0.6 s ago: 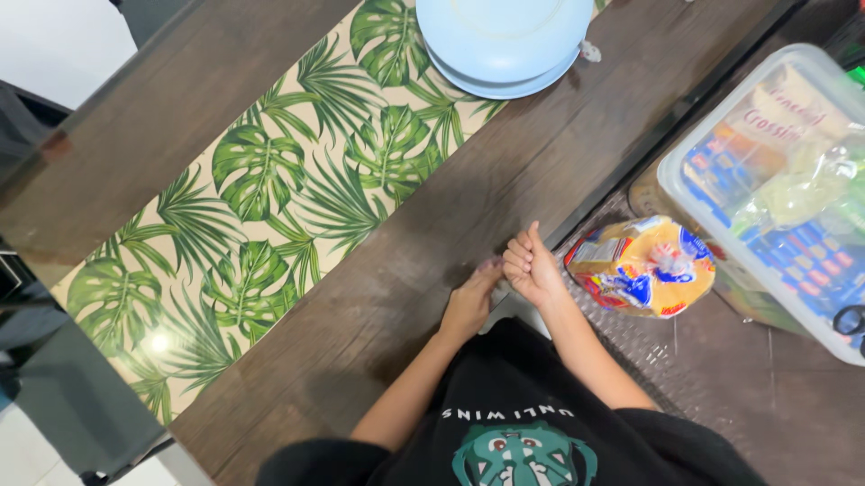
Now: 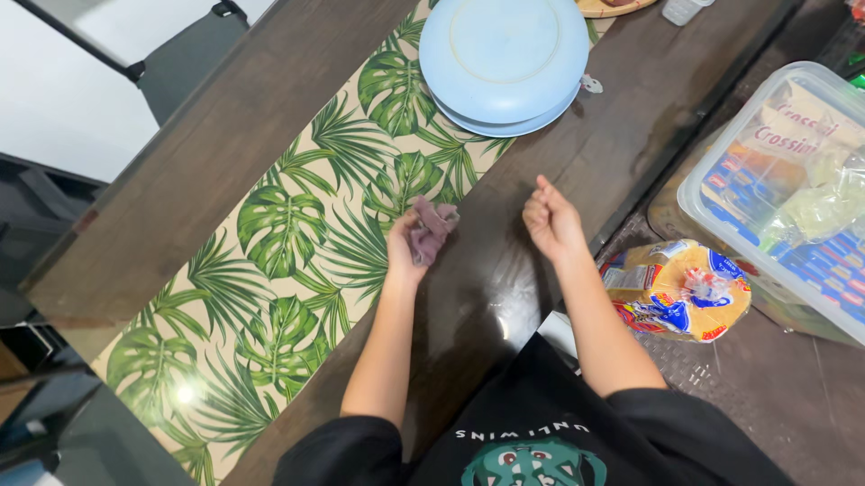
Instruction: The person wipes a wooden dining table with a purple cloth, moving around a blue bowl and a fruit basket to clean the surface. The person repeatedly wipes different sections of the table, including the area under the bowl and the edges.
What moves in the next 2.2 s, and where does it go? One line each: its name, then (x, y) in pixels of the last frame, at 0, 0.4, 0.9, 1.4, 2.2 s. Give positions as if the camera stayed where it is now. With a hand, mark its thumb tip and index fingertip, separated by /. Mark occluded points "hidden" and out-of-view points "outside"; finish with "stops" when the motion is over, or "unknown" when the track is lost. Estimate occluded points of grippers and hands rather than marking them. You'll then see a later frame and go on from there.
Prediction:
purple cloth: (431, 228) (416, 151) (406, 142) (402, 152) (373, 237)
light blue covered bowl: (503, 54) (503, 54) (480, 86) (479, 100) (430, 158)
left hand: (413, 217)/(423, 205) (407, 128)/(416, 134) (414, 112)/(422, 117) (425, 123)/(423, 123) (378, 207)/(378, 195)
right hand: (546, 185)/(540, 179) (609, 52)/(600, 77) (564, 80)/(563, 96) (551, 98)/(553, 111) (501, 137)/(503, 145)

